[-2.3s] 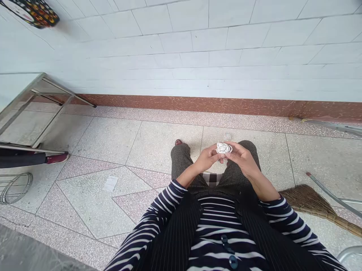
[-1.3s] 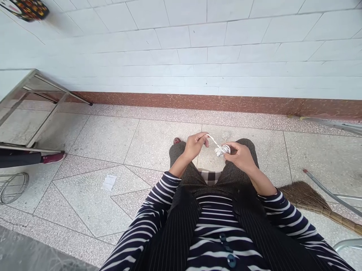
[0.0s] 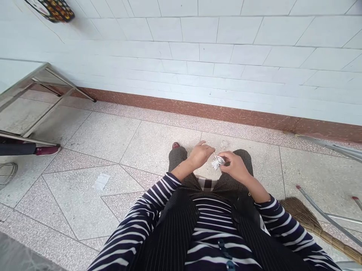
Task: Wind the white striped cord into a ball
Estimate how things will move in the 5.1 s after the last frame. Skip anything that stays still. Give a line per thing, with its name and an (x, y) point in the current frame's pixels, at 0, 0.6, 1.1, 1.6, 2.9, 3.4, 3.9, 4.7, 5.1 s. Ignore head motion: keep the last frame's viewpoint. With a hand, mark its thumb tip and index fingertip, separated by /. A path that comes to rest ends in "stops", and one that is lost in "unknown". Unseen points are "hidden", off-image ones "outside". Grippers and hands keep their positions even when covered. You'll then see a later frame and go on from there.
ball of white striped cord: (218, 161) (234, 136) (253, 128) (224, 134) (217, 152) (224, 140) (224, 141) (245, 126) (231, 127)
left hand: (211, 152)/(215, 154) (218, 159)/(218, 156) (189, 149)/(191, 155) (222, 143)/(224, 134) (215, 148)/(218, 152) (215, 146)/(216, 153) (213, 144)/(216, 140) (190, 135)/(192, 141) (208, 129)/(212, 118)
right hand: (221, 166)/(216, 158) (231, 141)/(237, 133) (250, 136)/(256, 130) (222, 139)/(224, 130) (220, 154)/(219, 146) (225, 140)/(224, 137) (224, 142)/(223, 136) (244, 127)/(246, 120) (229, 128)/(231, 120)

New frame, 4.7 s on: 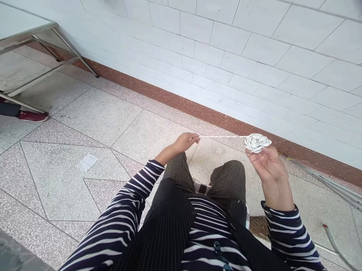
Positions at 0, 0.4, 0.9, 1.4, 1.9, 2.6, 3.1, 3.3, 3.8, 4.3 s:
ball of white striped cord: (257, 143) (245, 141) (240, 145) (278, 139) (309, 143) (252, 138) (250, 142) (239, 144) (238, 141) (223, 153)
left hand: (198, 138)/(198, 144) (219, 137)/(225, 127) (234, 147)/(233, 152) (199, 145)/(195, 151) (190, 114)/(191, 119) (242, 147)/(244, 147) (219, 144)/(223, 140) (237, 149)/(239, 141) (217, 156)/(220, 161) (212, 155)/(212, 157)
right hand: (259, 144)/(261, 139) (245, 143)/(247, 135) (241, 148)/(243, 141) (280, 141)/(285, 137) (308, 145)/(323, 135) (253, 139)/(253, 133) (251, 143)/(252, 137) (241, 146)/(241, 139) (240, 142)/(240, 135) (223, 157)/(220, 149)

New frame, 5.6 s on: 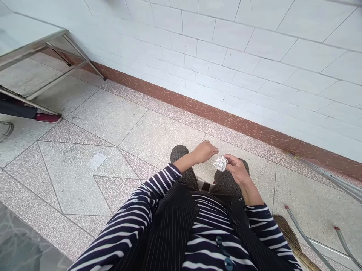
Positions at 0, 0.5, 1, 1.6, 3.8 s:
ball of white striped cord: (221, 163) (239, 150) (225, 156) (240, 156) (301, 131)
left hand: (218, 152)/(215, 156) (216, 158)/(216, 164) (218, 157)/(215, 161) (221, 154)/(221, 157) (202, 134)/(203, 132)
right hand: (222, 165)/(220, 158) (240, 152)/(242, 144) (224, 160)/(222, 152) (239, 158)/(237, 147) (293, 139)/(299, 130)

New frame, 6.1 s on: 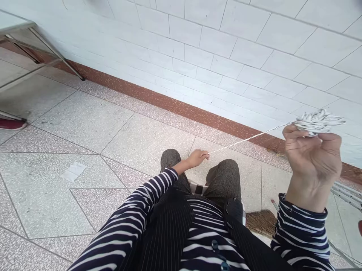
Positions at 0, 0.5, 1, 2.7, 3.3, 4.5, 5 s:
ball of white striped cord: (318, 122) (345, 111) (324, 117) (336, 113) (246, 127) (232, 139) (212, 168)
left hand: (208, 155)/(208, 161) (203, 149)/(204, 149) (196, 146)/(198, 145) (191, 149)/(195, 145) (228, 154)/(223, 162) (217, 162)/(213, 168) (212, 157)/(211, 160)

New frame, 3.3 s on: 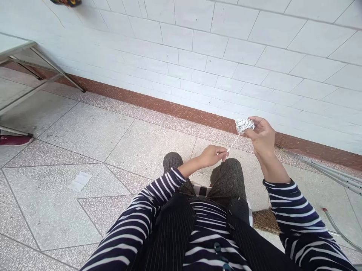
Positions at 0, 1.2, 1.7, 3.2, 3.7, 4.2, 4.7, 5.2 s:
ball of white striped cord: (244, 125) (231, 138) (214, 168) (313, 138) (329, 141) (296, 137) (238, 133) (214, 159)
left hand: (229, 153)/(224, 161) (219, 162)/(215, 168) (213, 157)/(212, 161) (203, 154)/(208, 155) (193, 153)/(196, 155) (192, 145)/(196, 141) (224, 154)/(224, 160) (214, 149)/(213, 154)
right hand: (243, 129)/(248, 119) (228, 143)/(232, 135) (216, 172)/(214, 163) (302, 150)/(315, 139) unknown

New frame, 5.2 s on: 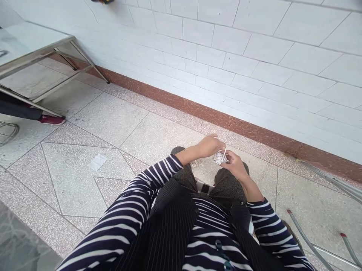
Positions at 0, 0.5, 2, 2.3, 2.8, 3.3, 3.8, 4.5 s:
ball of white striped cord: (220, 157) (244, 144) (221, 151) (212, 145) (211, 139) (218, 142) (229, 149) (263, 141)
left hand: (222, 148)/(220, 153) (223, 156)/(223, 162) (222, 154)/(221, 157) (210, 142)/(210, 154) (209, 136)/(210, 151) (216, 140)/(216, 149) (231, 152)/(231, 153) (213, 150)/(211, 156)
right hand: (220, 164)/(220, 154) (243, 148)/(246, 142) (218, 154)/(222, 149) (219, 156)/(220, 146) unknown

